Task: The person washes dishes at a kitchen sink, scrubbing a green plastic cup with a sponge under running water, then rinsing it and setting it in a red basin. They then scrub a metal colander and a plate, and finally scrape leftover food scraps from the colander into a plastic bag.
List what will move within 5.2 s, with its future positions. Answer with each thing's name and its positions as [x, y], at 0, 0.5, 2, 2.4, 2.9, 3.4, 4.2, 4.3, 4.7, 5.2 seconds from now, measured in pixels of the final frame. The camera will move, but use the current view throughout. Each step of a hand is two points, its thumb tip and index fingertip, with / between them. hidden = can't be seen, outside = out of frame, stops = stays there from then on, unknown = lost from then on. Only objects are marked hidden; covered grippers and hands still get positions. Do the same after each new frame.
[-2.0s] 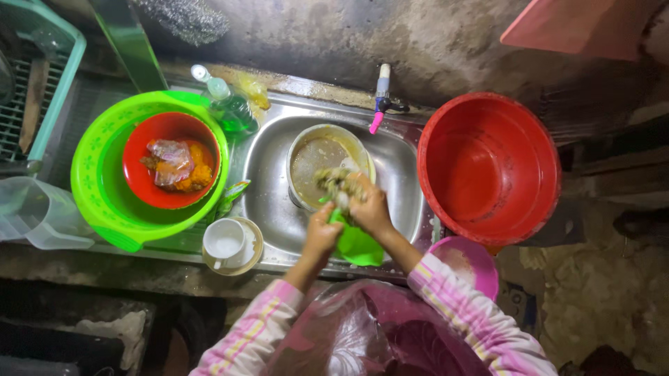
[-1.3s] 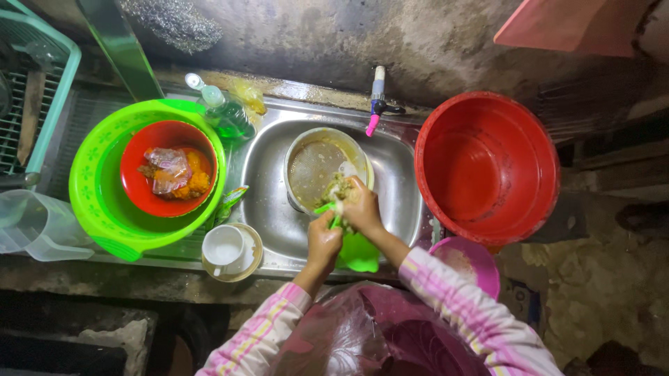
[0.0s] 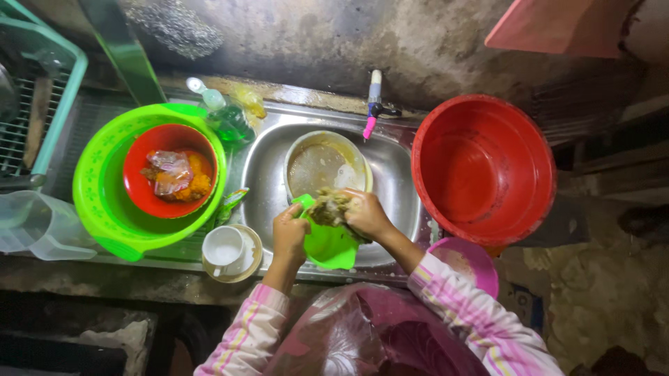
green plastic cup: [328, 239] [320, 235] [331, 237] [338, 219] [329, 227] [334, 216] [333, 214] [324, 211] [328, 221] [334, 211]
soapy scrubbing sponge: [332, 209] [341, 216] [313, 198] [315, 218] [314, 216] [318, 226] [328, 228] [334, 226] [465, 285] [445, 296]
left hand: [307, 226]/[310, 203] [303, 225]/[308, 201] [304, 193]/[314, 196] [303, 188]/[312, 191] [297, 191]/[307, 193] [299, 187]/[311, 187] [308, 189]/[317, 191] [299, 188]/[309, 190] [299, 189]/[311, 192] [314, 182]/[321, 181]
right hand: [349, 212]/[334, 195] [354, 217]/[340, 202] [313, 200]/[310, 187] [319, 211]/[311, 206] [311, 211]/[307, 204] [314, 214]/[313, 207] [314, 228]/[311, 221] [331, 237]/[324, 224] [453, 282]/[447, 278] [418, 247]/[420, 250]

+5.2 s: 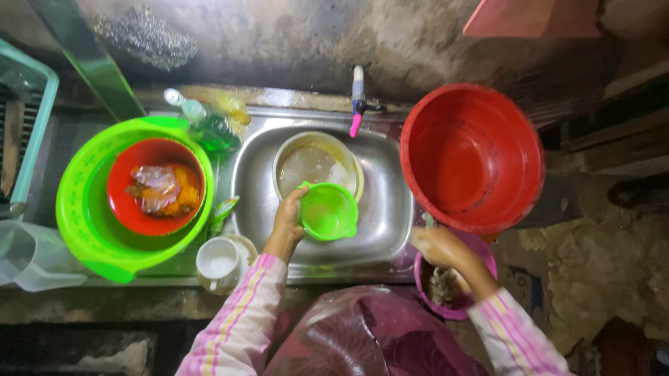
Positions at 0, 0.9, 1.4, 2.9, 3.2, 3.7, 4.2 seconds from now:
green plastic cup: [328, 211] [351, 180] [336, 172] [348, 193] [331, 182] [352, 183] [348, 180]
left hand: [306, 183]/[313, 182] [329, 153]/[342, 161] [318, 160]/[319, 155] [328, 171]/[331, 166] [313, 168]/[322, 170] [336, 173]/[341, 180] [336, 176]/[340, 166]
right hand: [415, 239]/[417, 242] [355, 191]/[353, 191] [360, 154]/[349, 151] [370, 168]/[358, 168] [352, 155]/[345, 158] [340, 191]/[338, 188] [339, 195]/[341, 190]

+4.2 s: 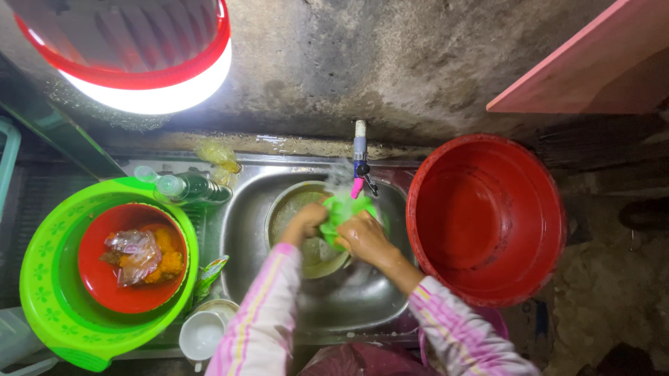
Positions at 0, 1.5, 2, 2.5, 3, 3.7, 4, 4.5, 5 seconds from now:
green plastic cup: [348, 217] [350, 221] [374, 201] [351, 200] [329, 223] [339, 222] [330, 221] [340, 211] [339, 217]
left hand: [335, 211]/[340, 198] [324, 201]/[322, 190] [376, 187]/[382, 172] [333, 194]/[317, 188] [307, 192]/[325, 199] [328, 194]/[328, 193] [316, 193]/[307, 200] [342, 191]/[336, 179] [314, 191]/[337, 193]
right hand: [338, 237]/[341, 231] [356, 247]/[354, 247] [399, 193]/[381, 183] [339, 226]/[338, 226] [339, 206]/[335, 208] [349, 190]/[339, 189] [311, 189]/[311, 187] [356, 191]/[354, 185] [361, 213]/[361, 207]

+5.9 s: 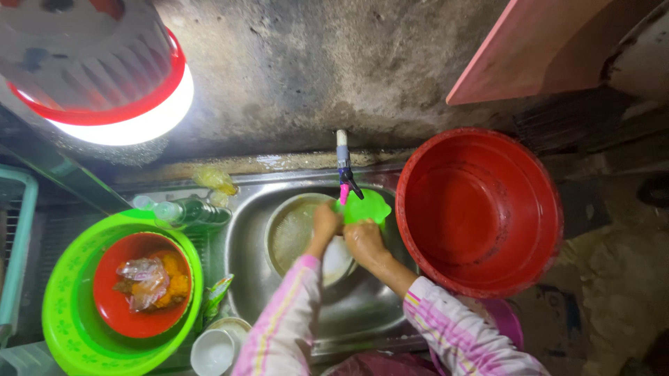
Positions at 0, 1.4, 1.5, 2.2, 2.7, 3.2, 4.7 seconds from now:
green plastic cup: [365, 211] [344, 224] [346, 226] [352, 225] [337, 220] [325, 215] [471, 219]
metal colander: [309, 240] [309, 240] [309, 240] [309, 240] [309, 240] [309, 240] [294, 234]
black tap handle: [355, 188] [355, 188] [355, 188] [355, 188] [361, 189] [361, 173] [361, 173]
left hand: [342, 209]/[338, 198] [319, 204]/[336, 208] [323, 207]/[340, 213] [330, 202]/[333, 210] [317, 211]/[325, 206] [312, 231]/[314, 219] [292, 250]/[292, 259]
right hand: [350, 238]/[351, 241] [323, 215]/[331, 219] [321, 215]/[327, 218] [365, 197]/[356, 202] [365, 188]/[367, 176] [354, 229]/[353, 220] [410, 221]/[419, 211]

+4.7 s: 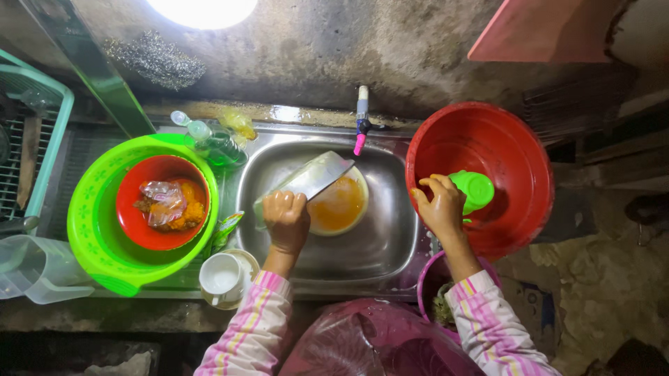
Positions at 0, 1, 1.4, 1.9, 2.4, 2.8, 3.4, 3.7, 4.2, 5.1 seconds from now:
metal colander: [303, 186] [250, 215] [260, 196] [338, 193] [315, 192] [302, 210] [319, 215] [363, 192] [331, 192] [344, 196]
cream plastic bowl: [337, 202] [327, 190] [341, 177] hidden hidden hidden hidden hidden hidden hidden
green dish soap sachet: [226, 229] [226, 229] [226, 229] [226, 229] [238, 220] [247, 213] [275, 219] [310, 202] [339, 223] [358, 243]
left hand: [301, 199]/[299, 206] [225, 252]/[215, 245] [237, 229]/[225, 225] [300, 208]/[300, 211] [260, 219]/[247, 211] [250, 212]/[248, 213] [275, 218]/[276, 208] [329, 215]/[316, 198] [347, 235]/[334, 207] [169, 228]/[145, 235]
right hand: [412, 190]/[422, 182] [345, 199]/[347, 194] [343, 202]/[341, 200] [380, 197]/[372, 202] [364, 209]/[366, 198] [331, 235]/[328, 221] [347, 223]/[343, 207] [380, 211]/[388, 194] [338, 216]/[337, 215] [375, 209]/[384, 197]

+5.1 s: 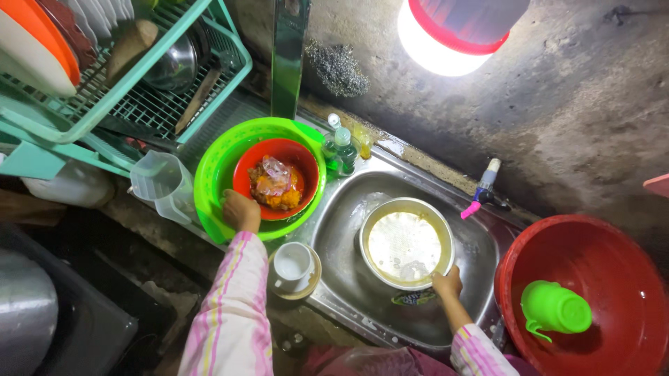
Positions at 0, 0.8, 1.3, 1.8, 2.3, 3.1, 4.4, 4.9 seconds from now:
metal colander: [407, 243] [354, 248] [417, 234] [364, 224] [370, 238] [365, 232] [367, 250] [374, 245]
small red bowl: [276, 179] [246, 182] [258, 174] [345, 195] [387, 219] [248, 174] [254, 194] [254, 194]
orange food scraps with plastic wrapper: [276, 184] [247, 186] [260, 178] [356, 233] [361, 231] [366, 228] [356, 237] [344, 237]
left hand: [251, 197]/[231, 194] [224, 206]/[215, 197] [236, 205]/[217, 187] [319, 219]/[335, 200] [360, 230]/[385, 226] [248, 202]/[221, 191] [332, 265]/[333, 259] [326, 236]/[337, 231]
right hand: [431, 271]/[445, 264] [385, 269]/[397, 256] [446, 261]/[462, 251] [401, 233]/[406, 216] [410, 245]/[415, 226] [405, 250]/[409, 235] [376, 210]/[380, 204] [329, 259]/[327, 236]

